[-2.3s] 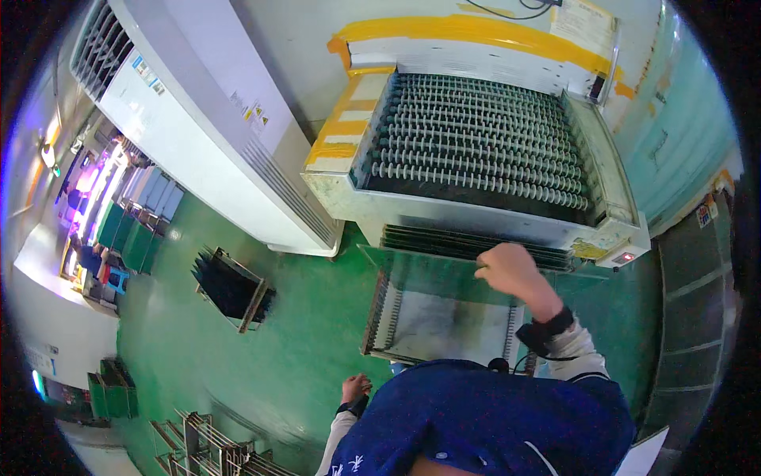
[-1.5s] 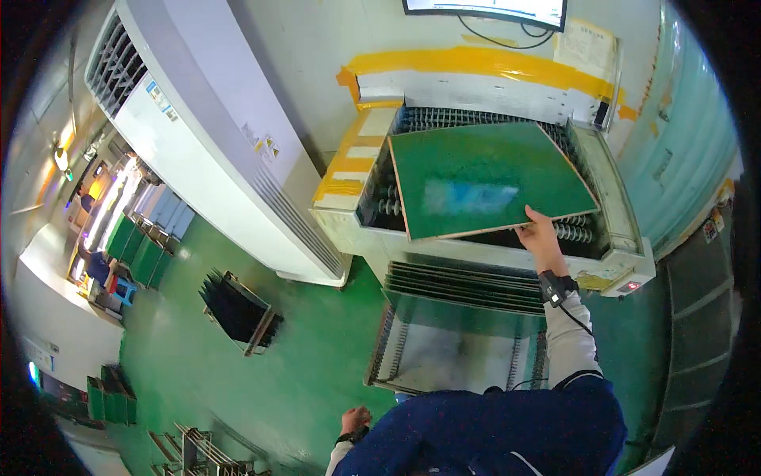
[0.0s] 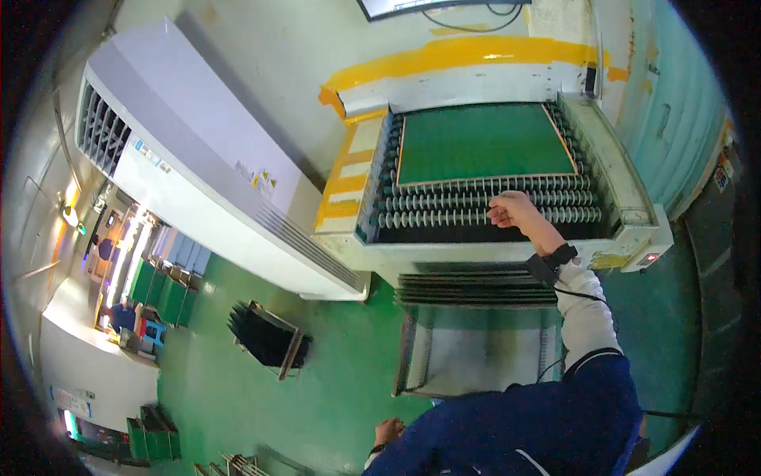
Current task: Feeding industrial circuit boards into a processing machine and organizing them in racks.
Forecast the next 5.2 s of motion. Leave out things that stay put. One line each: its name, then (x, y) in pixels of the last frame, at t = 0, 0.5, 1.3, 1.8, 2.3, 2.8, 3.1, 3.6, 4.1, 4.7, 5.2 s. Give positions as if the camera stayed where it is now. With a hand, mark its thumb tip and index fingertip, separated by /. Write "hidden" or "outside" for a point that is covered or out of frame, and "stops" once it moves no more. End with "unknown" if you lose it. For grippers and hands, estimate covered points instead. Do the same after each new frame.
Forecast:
right hand: (495, 200)/(494, 206) (494, 297)/(495, 292) (495, 329)/(492, 313) (491, 329)/(492, 316) (493, 320)/(499, 315) stops

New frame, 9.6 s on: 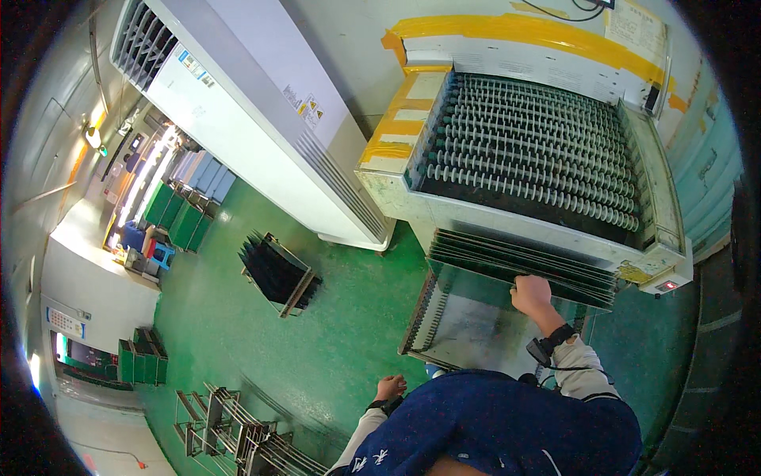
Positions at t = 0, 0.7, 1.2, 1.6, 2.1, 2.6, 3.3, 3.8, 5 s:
green circuit board: (509, 293) (510, 293) (508, 295) (506, 301) (514, 240) (545, 160) (528, 117) stops
left hand: (401, 376)/(402, 379) (400, 376)/(402, 379) (400, 377)/(402, 379) (398, 375)/(400, 377) (393, 377)/(395, 379) (391, 379)/(393, 382) (389, 393)/(390, 394) (390, 389)/(391, 390) (393, 384)/(395, 386)
right hand: (514, 292)/(522, 289) (514, 292)/(522, 291) (514, 292)/(521, 290) (513, 299)/(522, 295) (597, 245)/(598, 241) (597, 199)/(594, 191) (558, 161)/(551, 167) (546, 152)/(538, 162) (506, 296)/(511, 287)

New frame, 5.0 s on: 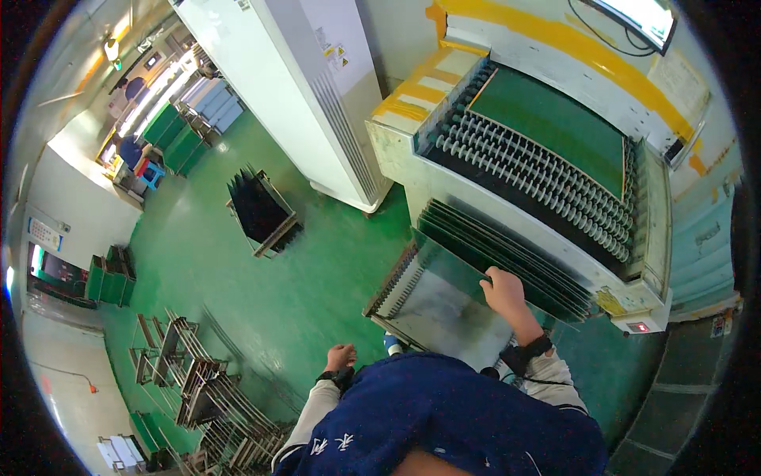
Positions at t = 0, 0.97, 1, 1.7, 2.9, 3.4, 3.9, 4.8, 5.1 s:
green circuit board: (482, 281) (477, 282) (477, 282) (477, 279) (474, 268) (470, 254) (544, 165) (551, 147) (548, 142)
left hand: (350, 345)/(351, 348) (350, 343)/(352, 347) (350, 343)/(352, 347) (351, 340)/(353, 344) (358, 342)/(359, 345) (358, 338)/(359, 341) (364, 330)/(364, 333) (356, 336)/(357, 340) (356, 338)/(357, 340)
right hand: (484, 283)/(490, 276) (488, 281)/(494, 278) (487, 281)/(494, 278) (489, 280)/(494, 275) (491, 279)/(498, 272) (493, 280)/(500, 276) (630, 242)/(630, 235) (550, 235)/(539, 239) (552, 229)/(538, 236)

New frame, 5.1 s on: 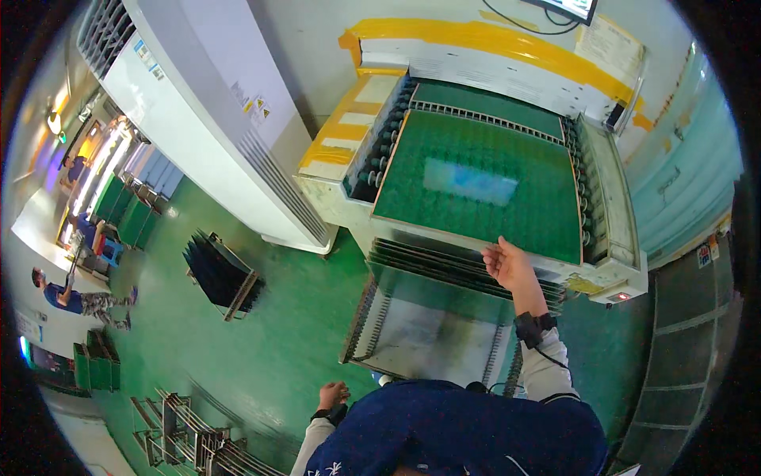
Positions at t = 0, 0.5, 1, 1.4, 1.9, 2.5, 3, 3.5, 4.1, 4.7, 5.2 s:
right hand: (504, 237)/(491, 247) (484, 265)/(478, 271) (469, 297)/(471, 289) (463, 302)/(468, 297) stops

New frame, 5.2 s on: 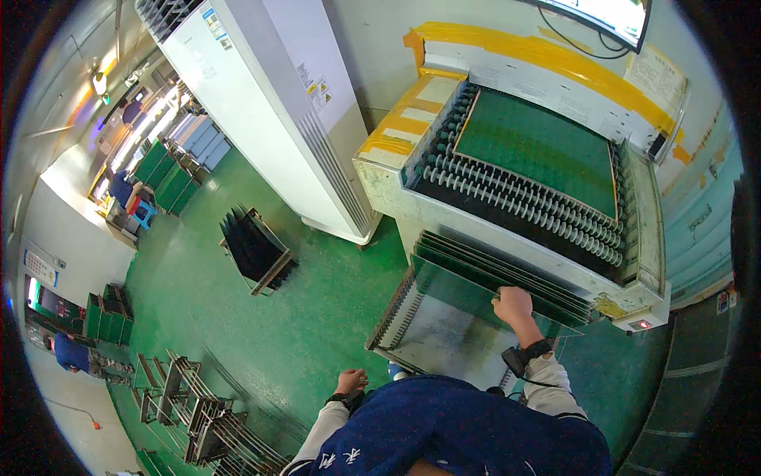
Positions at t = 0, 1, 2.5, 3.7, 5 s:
green circuit board: (486, 297) (487, 297) (487, 298) (488, 294) (532, 204)
right hand: (496, 301)/(502, 298) (496, 302)/(502, 298) (496, 302)/(503, 298) (497, 297)/(505, 293) (554, 268)/(553, 269)

